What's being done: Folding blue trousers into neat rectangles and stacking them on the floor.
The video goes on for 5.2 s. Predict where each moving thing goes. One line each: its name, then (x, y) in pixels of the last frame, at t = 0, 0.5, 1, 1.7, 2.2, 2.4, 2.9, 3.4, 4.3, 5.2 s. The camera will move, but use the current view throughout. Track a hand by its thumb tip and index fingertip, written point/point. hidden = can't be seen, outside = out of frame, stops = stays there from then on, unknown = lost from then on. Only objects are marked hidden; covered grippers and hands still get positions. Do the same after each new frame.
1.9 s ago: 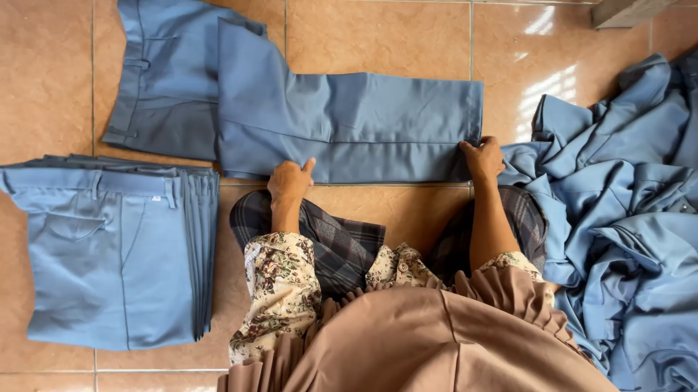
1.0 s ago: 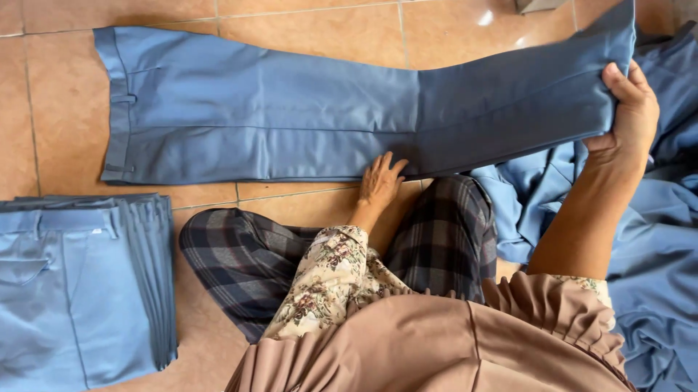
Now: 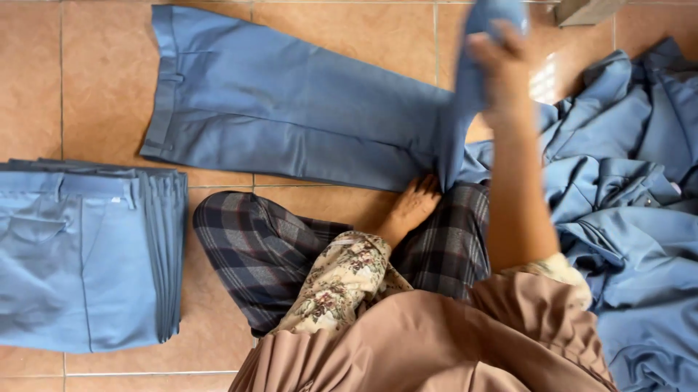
blue trousers: (327, 114) (305, 107) (316, 108) (308, 113) (304, 116) (312, 99) (295, 107) (307, 104) (315, 103) (386, 107)
left hand: (434, 200)/(439, 187) (415, 205)/(414, 206) (319, 152)/(313, 123) (463, 116)/(462, 117) (438, 97)/(434, 96) (438, 102)/(427, 91) (386, 95)/(370, 106) (415, 70)/(418, 66) (320, 147)/(323, 133) (296, 117)/(306, 133)
right hand: (478, 45)/(494, 25) (389, 112)/(387, 100) (447, 141)/(466, 126) (432, 150)/(453, 134) (422, 157)/(434, 140) (415, 162)/(425, 147) (403, 188)/(400, 162) (416, 171)/(415, 151) (462, 150)/(477, 117) (356, 148)/(352, 118)

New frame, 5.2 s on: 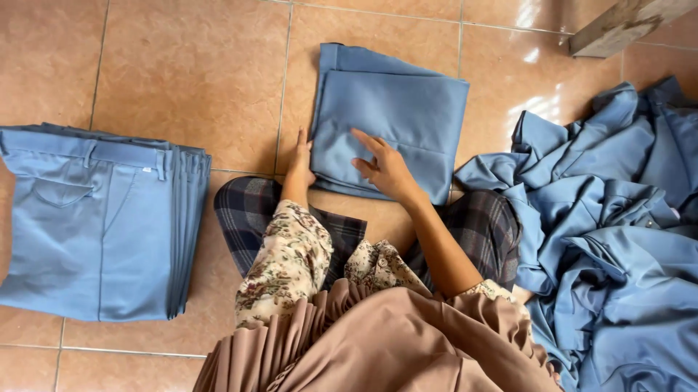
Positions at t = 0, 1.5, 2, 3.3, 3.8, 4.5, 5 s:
blue trousers: (389, 125) (298, 99) (358, 121) (298, 123) (114, 235) (120, 234) (115, 231)
left hand: (301, 126)/(309, 142) (362, 83)/(331, 63) (368, 197)/(367, 226) (200, 183)/(201, 157) (116, 315)/(99, 317) (108, 329)/(69, 352) (138, 217)/(107, 212)
right hand: (355, 162)/(354, 133) (371, 190)/(369, 190) (385, 187)/(396, 177) (380, 39)/(375, 27) (144, 197)/(167, 160) (177, 199)/(186, 159) (151, 210)/(132, 185)

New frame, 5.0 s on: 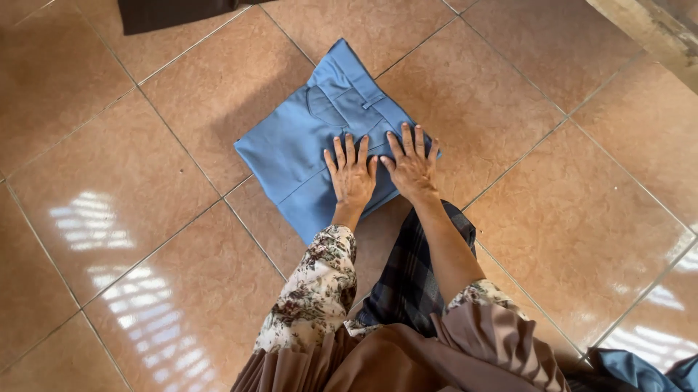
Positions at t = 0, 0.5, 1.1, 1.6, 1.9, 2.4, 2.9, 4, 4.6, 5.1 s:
left hand: (375, 156)/(365, 136) (395, 152)/(386, 130) (561, 220)/(562, 193) outside outside outside outside outside/(658, 391) outside/(651, 364) (662, 330)/(651, 321)
right hand: (383, 159)/(390, 133) (401, 156)/(410, 132) (566, 227)/(596, 214) outside outside outside outside outside outside outside

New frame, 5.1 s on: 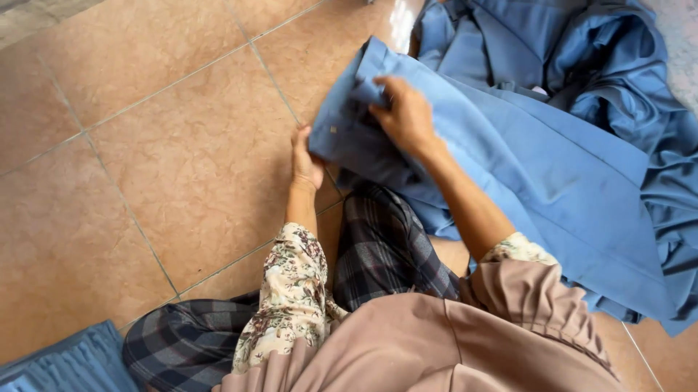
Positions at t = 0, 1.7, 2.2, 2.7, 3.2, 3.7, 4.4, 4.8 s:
blue trousers: (513, 174) (260, 182) (265, 178) (172, 218) (175, 228) (175, 229) (173, 217) (175, 217)
left hand: (306, 125)/(306, 122) (109, 292)/(99, 300) (212, 228)/(226, 239) (141, 300)/(100, 308) (220, 174)/(218, 156) (207, 179)/(202, 176) (245, 185)/(243, 172) (255, 189)/(249, 176)
right hand: (372, 109)/(376, 80) (286, 217)/(270, 209) (280, 222)/(270, 212) (288, 244)/(272, 229) (390, 152)/(403, 145) (377, 154)/(378, 146) (373, 134)/(381, 124) (367, 137)/(384, 124)

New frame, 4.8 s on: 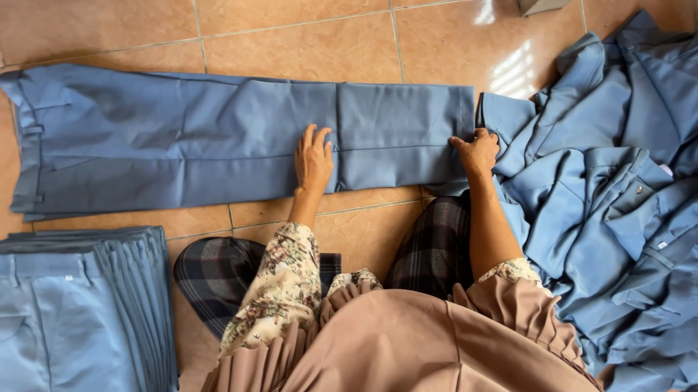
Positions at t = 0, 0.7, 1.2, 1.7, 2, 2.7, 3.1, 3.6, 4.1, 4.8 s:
blue trousers: (245, 142) (278, 168) (235, 170) (247, 160) (263, 156) (314, 171) (312, 167) (321, 158) (267, 184) (312, 146)
left hand: (329, 146)/(329, 132) (345, 214)/(346, 182) (368, 244)/(361, 234) (287, 198)/(270, 184) (290, 204)/(280, 186) (351, 221)/(349, 229) (350, 240)/(353, 238) (269, 194)/(244, 188) (224, 218)/(219, 235) (295, 190)/(289, 187)
right hand: (453, 140)/(474, 134) (501, 159)/(493, 147) (295, 148)/(309, 117) (368, 183)/(381, 175) (402, 169)/(407, 163) (304, 162)/(304, 138) (342, 207)/(341, 185) (312, 238)/(321, 198) (332, 231)/(316, 200) (349, 199)/(369, 178)

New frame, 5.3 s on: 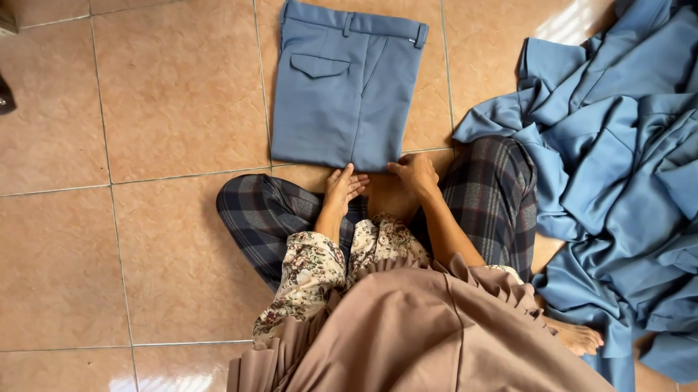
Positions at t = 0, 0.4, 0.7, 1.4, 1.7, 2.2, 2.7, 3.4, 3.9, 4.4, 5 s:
blue trousers: (346, 87) (347, 97) (350, 95) (348, 98) (346, 102) (335, 132) (144, 214) (177, 261) (140, 272) stops
left hand: (350, 164)/(344, 170) (312, 160)/(291, 167) (284, 128)/(275, 127) (330, 145)/(338, 158) (359, 163)/(360, 172) (323, 163)/(305, 162) (116, 265)/(112, 258) (249, 297)/(231, 311) (190, 292)/(154, 297) (217, 186)/(182, 174) (393, 100)/(378, 71)
right hand: (391, 164)/(398, 164) (412, 167)/(417, 162) (408, 153)/(415, 136) (403, 157)/(421, 140) (387, 167)/(394, 165) (427, 103)/(426, 108) (186, 96)/(190, 81) (227, 192)/(230, 168) (209, 225)/(179, 209) (244, 163)/(223, 135) (426, 99)/(443, 65)

